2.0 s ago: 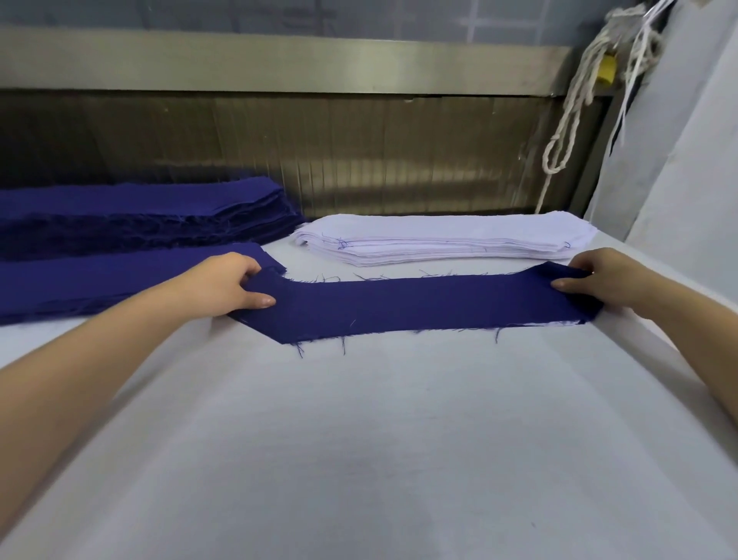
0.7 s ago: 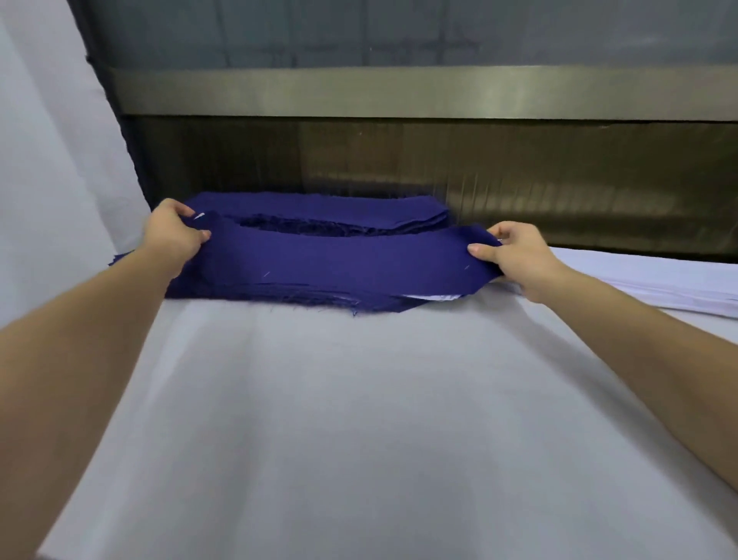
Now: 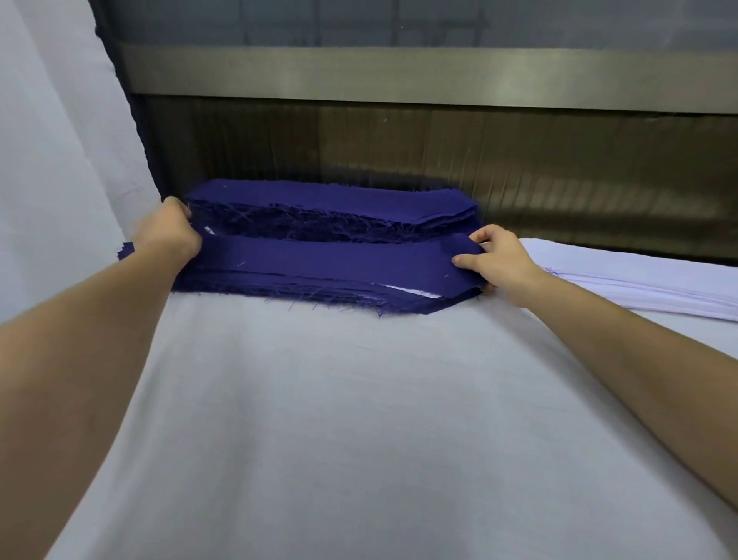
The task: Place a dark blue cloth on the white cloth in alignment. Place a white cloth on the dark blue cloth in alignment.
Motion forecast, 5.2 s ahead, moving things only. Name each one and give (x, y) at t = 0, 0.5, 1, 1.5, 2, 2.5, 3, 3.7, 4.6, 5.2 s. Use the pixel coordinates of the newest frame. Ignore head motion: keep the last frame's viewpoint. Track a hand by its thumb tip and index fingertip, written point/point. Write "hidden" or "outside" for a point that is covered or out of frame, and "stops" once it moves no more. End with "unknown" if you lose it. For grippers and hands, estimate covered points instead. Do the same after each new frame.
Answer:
layered dark blue cloth set: (323, 260) (357, 259) stops
dark blue cloth strip: (332, 199) (332, 199) (332, 199) (313, 195) (331, 186) (379, 197) (543, 306) (720, 376) (737, 375) (737, 375)
white cloth strip: (646, 270) (646, 270) (646, 270) (646, 270) (646, 270) (646, 270) (646, 270) (646, 270) (646, 270) (665, 273)
left hand: (184, 236)/(182, 216) (286, 191)/(284, 173) (371, 196)/(368, 190) (372, 197)/(367, 201) (407, 182)/(410, 179) (444, 218)/(437, 212) (488, 288)/(473, 286) (514, 309)/(524, 304) (555, 261)/(557, 245) (564, 270)/(562, 255)
right hand: (451, 256)/(465, 244) (468, 213)/(468, 198) (444, 206)/(453, 219) (446, 204)/(443, 202) (439, 196)/(446, 182) (515, 226)/(528, 202) (701, 324)/(704, 293) outside (712, 279)/(699, 285) (719, 273)/(713, 277)

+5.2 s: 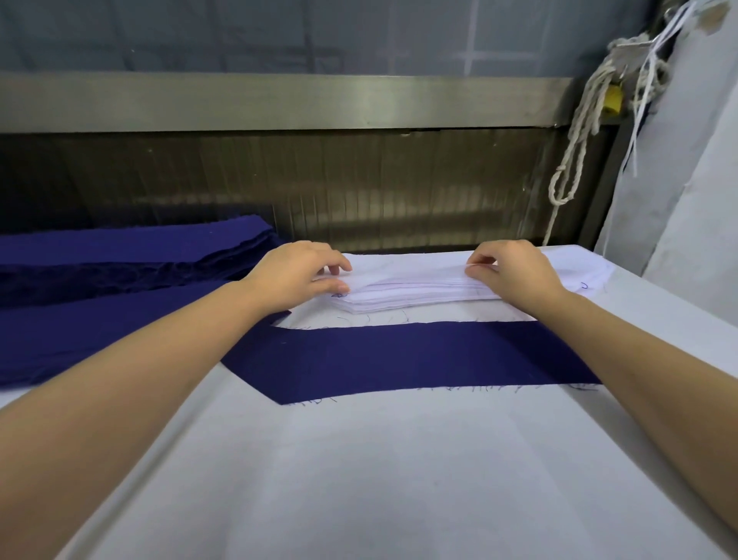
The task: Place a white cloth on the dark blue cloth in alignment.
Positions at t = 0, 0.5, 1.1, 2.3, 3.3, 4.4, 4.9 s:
white cloth strip: (432, 269) (428, 269) (419, 310) (417, 345) (432, 351) stops
left hand: (349, 283)/(350, 268) (331, 277)/(336, 276) (271, 324)/(293, 323) (230, 342)/(250, 345) (230, 360)/(247, 360) (263, 370)/(270, 365) (262, 375)/(273, 362)
right hand: (468, 261)/(468, 265) (491, 261)/(482, 257) (539, 312)/(519, 307) (596, 327)/(569, 321) (598, 321)/(569, 317) (594, 320)/(569, 318) (597, 323)/(580, 328)

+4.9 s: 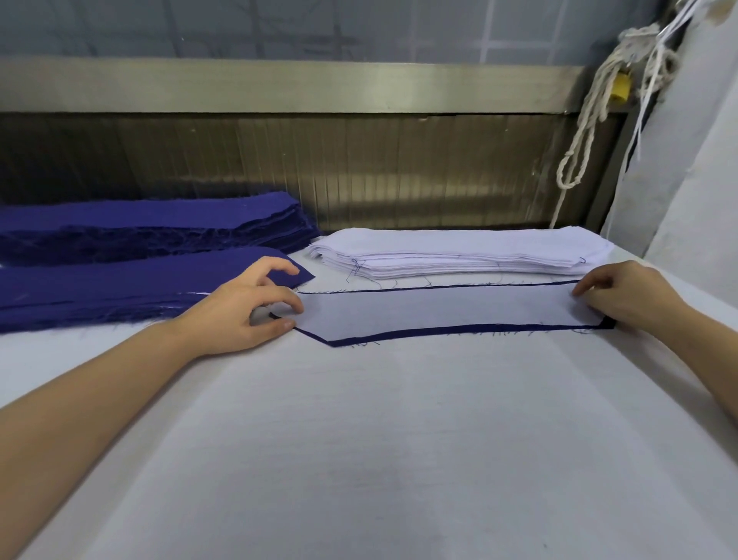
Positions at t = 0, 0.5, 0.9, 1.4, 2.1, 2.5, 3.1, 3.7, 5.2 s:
white cloth strip: (461, 242) (461, 242) (461, 242) (443, 239) (447, 241) (434, 250) (433, 298) (433, 299) (443, 308)
left hand: (292, 324)/(302, 314) (304, 298)/(304, 303) (339, 265)/(347, 265) (363, 250)/(369, 239) (352, 244)/(364, 235) (311, 267)/(334, 265) (287, 285)/(296, 289) (273, 287)/(294, 292) (293, 309)/(308, 308)
right hand: (592, 293)/(576, 297) (573, 277)/(561, 274) (484, 247)/(476, 238) (488, 234)/(479, 239) (518, 244)/(500, 226) (527, 244)/(504, 238) (576, 274)/(556, 267) (578, 271)/(552, 265) (592, 287)/(571, 280)

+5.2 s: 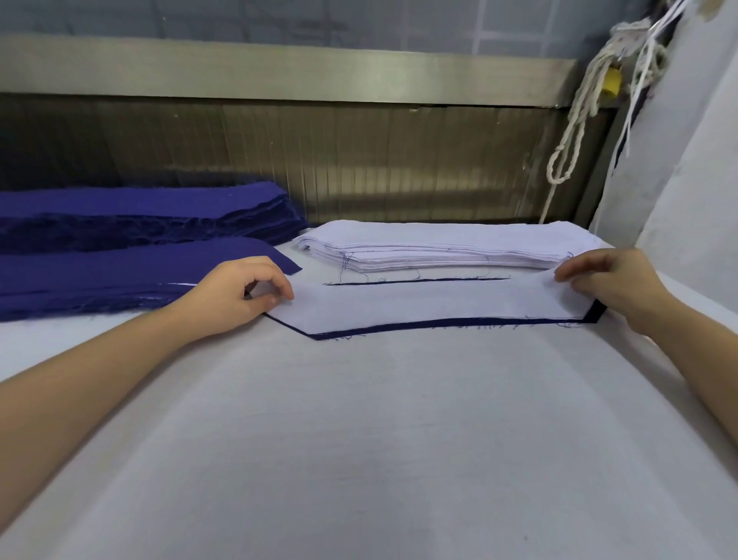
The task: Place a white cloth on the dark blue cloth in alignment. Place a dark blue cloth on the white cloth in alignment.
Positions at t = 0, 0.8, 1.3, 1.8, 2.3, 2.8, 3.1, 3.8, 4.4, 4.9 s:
dark blue cloth strip: (136, 202) (136, 202) (136, 202) (136, 202) (136, 202) (136, 202) (94, 203) (101, 197) (265, 230) (390, 266)
left hand: (278, 301)/(293, 300) (272, 298)/(291, 304) (274, 293)/(289, 294) (274, 289)/(290, 276) (258, 248)/(273, 238) (191, 208)/(173, 201) (190, 205)/(173, 200) (197, 183)/(191, 176) (227, 216)/(216, 209) (276, 250)/(275, 253)
right hand: (579, 282)/(559, 275) (588, 285)/(560, 278) (560, 282)/(561, 278) (579, 284)/(571, 280) (409, 234)/(399, 227) (244, 193)/(270, 195) (245, 200)/(255, 203) (204, 165)/(208, 169) (406, 202)/(404, 206) (545, 251)/(549, 258)

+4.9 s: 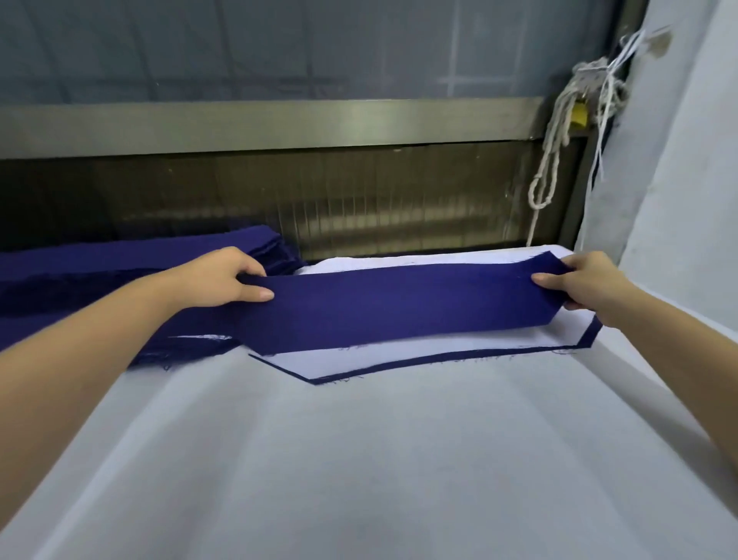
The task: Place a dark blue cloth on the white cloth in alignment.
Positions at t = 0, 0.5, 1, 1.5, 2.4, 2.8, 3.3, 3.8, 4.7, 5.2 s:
dark blue cloth strip: (386, 304) (418, 330) (426, 344) (428, 340) (429, 343) (411, 312) (295, 305) (167, 315) (140, 321) (140, 330)
left hand: (273, 295)/(272, 298) (291, 317)/(294, 328) (293, 336)/(287, 349) (304, 333)/(288, 344) (296, 344)/(290, 343) (266, 304)/(268, 298) (111, 295)/(61, 292) outside outside outside
right hand: (535, 277)/(540, 283) (559, 299)/(565, 292) (565, 298)/(569, 295) (593, 300)/(586, 301) (571, 313)/(585, 317) (557, 284)/(557, 278) (431, 272)/(434, 261) (298, 275)/(298, 265) (255, 288)/(260, 276) (250, 250)/(252, 235)

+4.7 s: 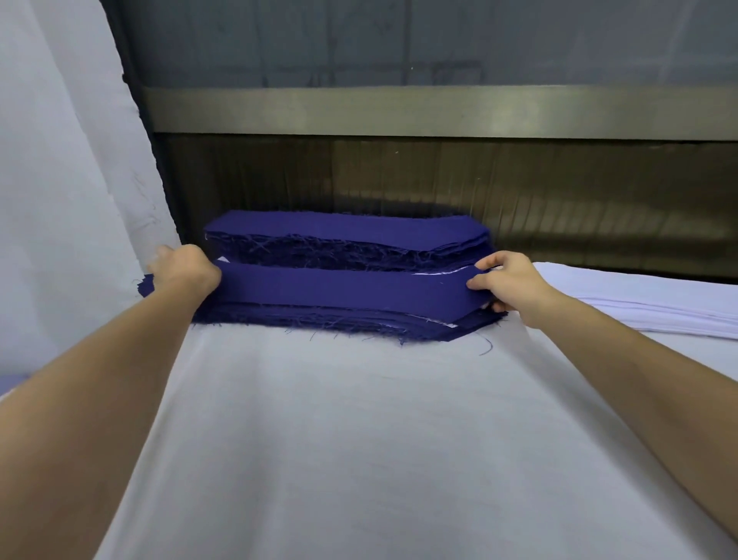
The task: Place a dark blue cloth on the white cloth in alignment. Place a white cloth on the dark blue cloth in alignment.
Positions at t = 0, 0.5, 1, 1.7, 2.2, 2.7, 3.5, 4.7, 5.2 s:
dark blue cloth strip: (344, 227) (344, 227) (344, 227) (315, 225) (320, 218) (409, 253) (593, 347) (635, 382) (635, 382)
white cloth strip: (652, 291) (652, 291) (652, 291) (652, 291) (652, 291) (652, 291) (652, 291) (652, 291) (690, 291)
left hand: (203, 267)/(187, 268) (258, 231)/(250, 218) (348, 224)/(333, 220) (368, 225)/(386, 188) (403, 208)/(397, 216) (377, 233)/(370, 228) (496, 299)/(489, 305) (563, 257)/(540, 276) (567, 279)/(561, 277)
right hand: (467, 279)/(474, 268) (471, 240)/(469, 225) (449, 233)/(458, 246) (438, 235)/(434, 224) (427, 202)/(429, 198) (555, 235)/(561, 237) outside outside outside

